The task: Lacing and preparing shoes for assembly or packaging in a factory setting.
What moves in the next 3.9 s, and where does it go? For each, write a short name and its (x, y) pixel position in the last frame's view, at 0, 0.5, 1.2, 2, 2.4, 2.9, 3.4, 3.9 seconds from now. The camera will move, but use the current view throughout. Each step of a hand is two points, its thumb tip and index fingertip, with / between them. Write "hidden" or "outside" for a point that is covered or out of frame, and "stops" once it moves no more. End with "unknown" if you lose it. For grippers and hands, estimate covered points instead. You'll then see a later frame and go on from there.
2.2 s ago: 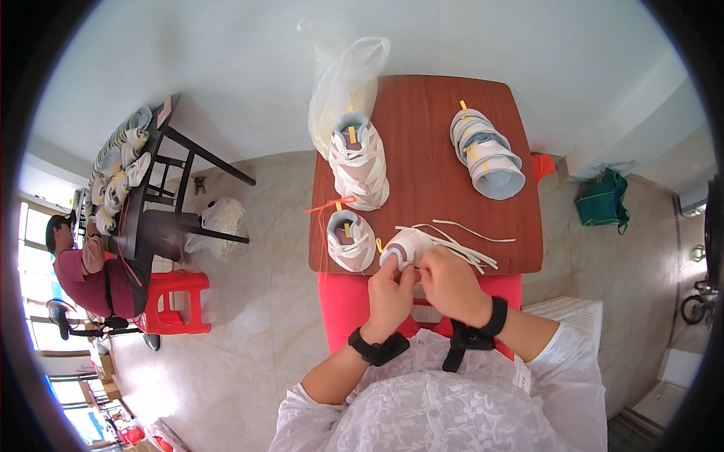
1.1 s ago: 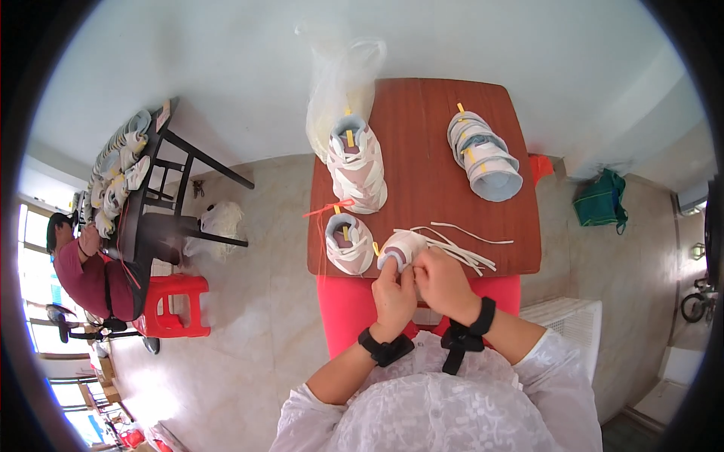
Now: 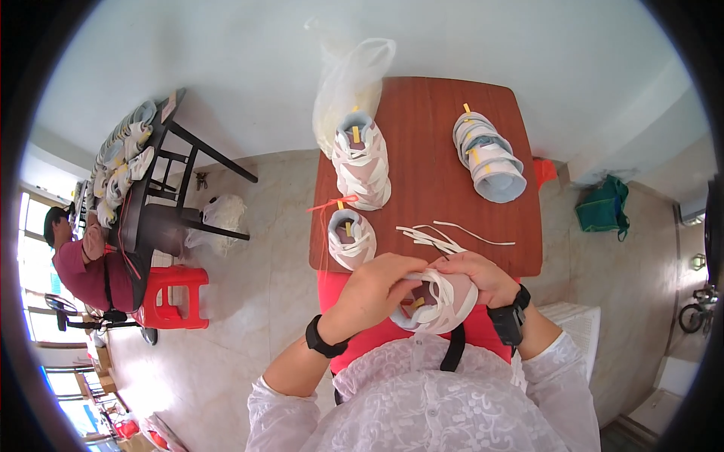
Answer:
white and pink laced shoe upper: (436, 302) (434, 312) (428, 276) (415, 283) (414, 282) (413, 279) (418, 275) (416, 273)
green-handled lacing awl: hidden hidden (463, 302) (432, 290) (429, 291) (430, 292) hidden hidden
left hand: (415, 283)/(421, 270) (413, 281)/(417, 272) (422, 290)/(410, 265) (416, 300)/(415, 290) (417, 299)/(410, 293) (412, 295)/(409, 292) (414, 289)/(413, 285) (417, 285)/(414, 282)
right hand: (440, 263)/(424, 271) (434, 274)/(423, 275) (442, 302)/(448, 298) (441, 297)/(443, 294) (438, 297)/(443, 294) (434, 299)/(438, 296) (435, 294)/(431, 265) (436, 292)/(435, 254)

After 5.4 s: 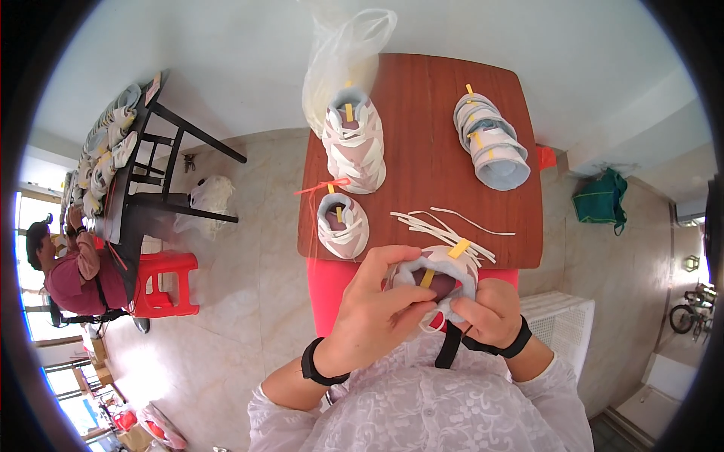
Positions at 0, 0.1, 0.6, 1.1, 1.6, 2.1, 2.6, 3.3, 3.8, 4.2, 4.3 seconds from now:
white and pink laced shoe upper: (439, 282) (439, 285) (448, 289) (448, 289) (452, 293) (450, 300) (440, 298) (425, 284) (424, 279) (427, 265) (428, 264)
left hand: (419, 305)/(430, 294) (422, 305)/(431, 297) (429, 317)/(432, 309) (427, 315)/(430, 309) (428, 322)/(430, 318) (426, 324)/(427, 316) (417, 321)/(427, 302) (417, 297)/(412, 287) (417, 295)/(410, 286) (424, 284)/(419, 279) (425, 282)/(422, 277)
right hand: (453, 310)/(452, 304) (454, 315)/(451, 309) (453, 318)/(452, 315) (454, 319)/(451, 314) (454, 324)/(446, 320) (454, 328)/(446, 325) (453, 322)/(449, 315) (450, 300)/(450, 294) (444, 295)/(449, 293) (437, 284)/(442, 283) (438, 283)/(444, 281)

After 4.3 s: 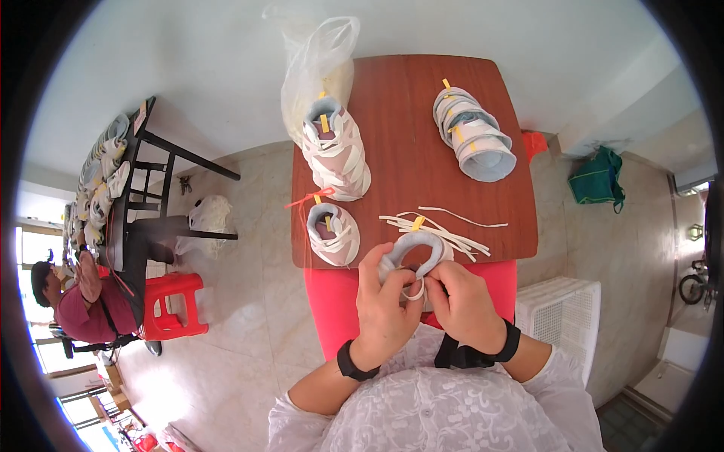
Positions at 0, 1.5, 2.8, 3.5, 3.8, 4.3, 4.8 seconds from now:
white and pink laced shoe upper: (415, 264) (391, 269) (382, 291) (384, 293) (385, 291) (390, 289) (404, 288)
green-handled lacing awl: hidden (454, 301) (431, 301) (424, 308) (421, 306) (425, 300) (437, 276)
left hand: (414, 283)/(410, 278) (391, 289)/(391, 294) (395, 303)/(402, 309) (398, 310)/(400, 315) (403, 308)/(403, 311) (394, 304)/(399, 308) (402, 299)/(399, 289)
right hand: (427, 283)/(433, 281) (418, 311)/(426, 290) (415, 309)/(412, 297) (419, 313)/(420, 306) (419, 312)/(423, 302) (424, 310)/(425, 298) (417, 289)/(423, 270)

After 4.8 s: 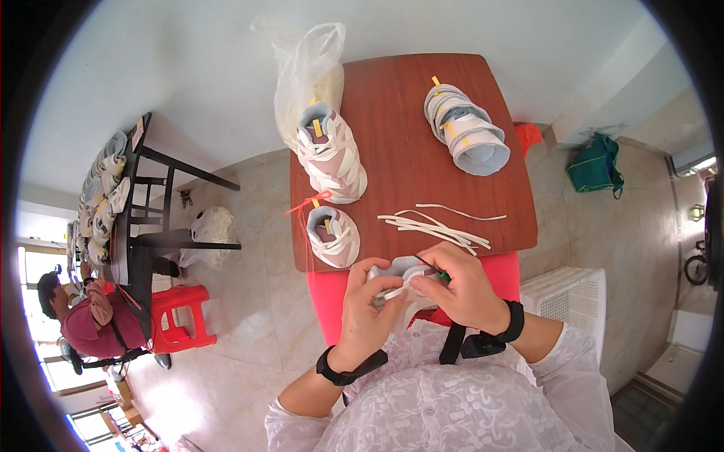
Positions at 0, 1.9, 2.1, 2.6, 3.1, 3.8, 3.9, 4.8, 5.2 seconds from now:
white and pink laced shoe upper: (405, 285) (407, 274) (406, 274) (405, 266) (421, 265) (406, 250) (406, 250) (411, 286) (400, 267)
green-handled lacing awl: (437, 271) hidden hidden hidden hidden (448, 264) (447, 262) (451, 266) (449, 261)
left hand: (404, 296)/(400, 287) (398, 290)/(398, 290) (400, 291)/(399, 289) (394, 285)/(393, 272) (407, 279)/(404, 275) (413, 278)/(412, 269) (415, 282)/(416, 272) (396, 286)/(384, 256) (388, 284)/(381, 259)
right hand: (417, 285)/(423, 265) (413, 300)/(418, 297) (416, 290)/(420, 288) (422, 275)/(426, 277) (419, 288)/(427, 287) (427, 265)/(434, 259) (430, 263)/(435, 258) (439, 271)/(442, 251) (430, 265)/(437, 241)

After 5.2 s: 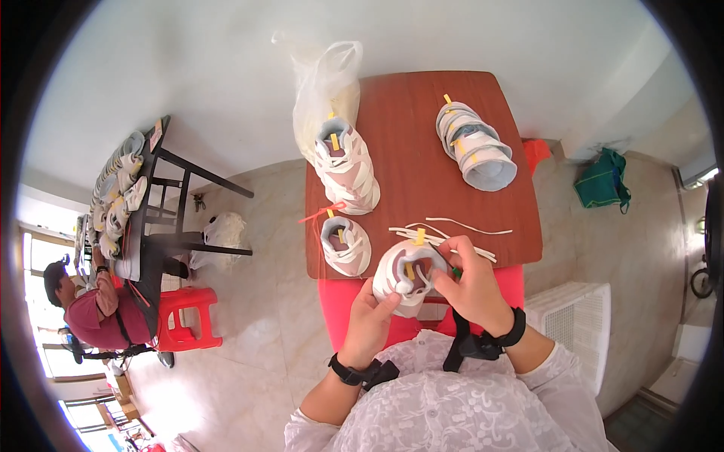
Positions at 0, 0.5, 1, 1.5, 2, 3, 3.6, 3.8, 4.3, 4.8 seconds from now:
white and pink laced shoe upper: (407, 277) (398, 281) (397, 286) (397, 276) (396, 281) (403, 288) (402, 291) (402, 288) (400, 286) (396, 281)
green-handled lacing awl: (455, 271) hidden hidden hidden hidden (453, 301) (427, 336) (427, 337) (423, 332) (441, 308)
left hand: (396, 293)/(390, 269) (381, 297)/(384, 263) (394, 312)/(392, 277) (377, 296)/(381, 260) (370, 289)/(382, 260) (420, 319)/(390, 272) (415, 321)/(392, 277) (419, 316)/(389, 276) (414, 306)/(382, 276) (407, 302)/(384, 264)
right hand: (436, 275)/(443, 252) (428, 289)/(429, 276) (434, 307)/(430, 297) (430, 287)/(423, 271) (426, 287)/(419, 267) (437, 310)/(430, 302) (441, 320)/(437, 314) (440, 315)/(437, 313) (435, 314)/(426, 306) (433, 308)/(433, 292)

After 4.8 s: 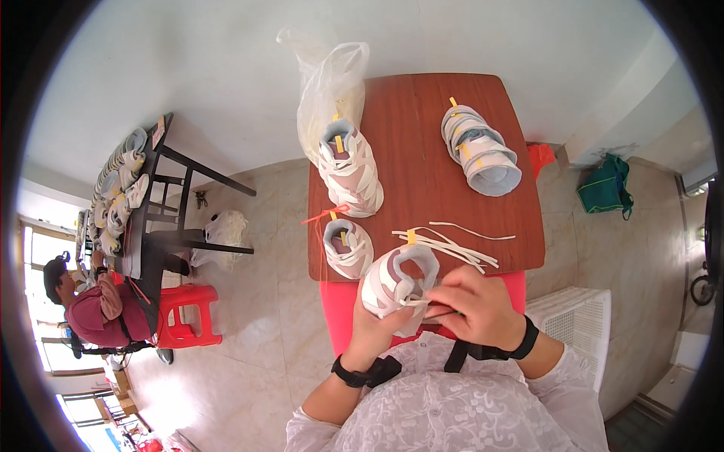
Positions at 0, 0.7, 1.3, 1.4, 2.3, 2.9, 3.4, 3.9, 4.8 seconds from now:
green-handled lacing awl: (443, 314) (435, 303) (429, 295) (430, 294) (444, 289) (415, 293) (409, 300) (425, 296) (455, 288)
left hand: (409, 306)/(387, 268) (388, 320)/(384, 279) (399, 317)/(406, 280) (403, 320)/(408, 282) (385, 295)/(389, 273) (392, 296)/(380, 270) (408, 304)/(378, 271) (402, 309)/(390, 269) (392, 316)/(385, 286)
right hand: (435, 313)/(436, 298) (412, 329)/(409, 321) (417, 302)/(413, 291) (418, 300)/(415, 290) (421, 308)/(426, 291) (416, 301)/(417, 291) (423, 307)/(417, 298) (415, 304)/(422, 278) (431, 295)/(443, 280)

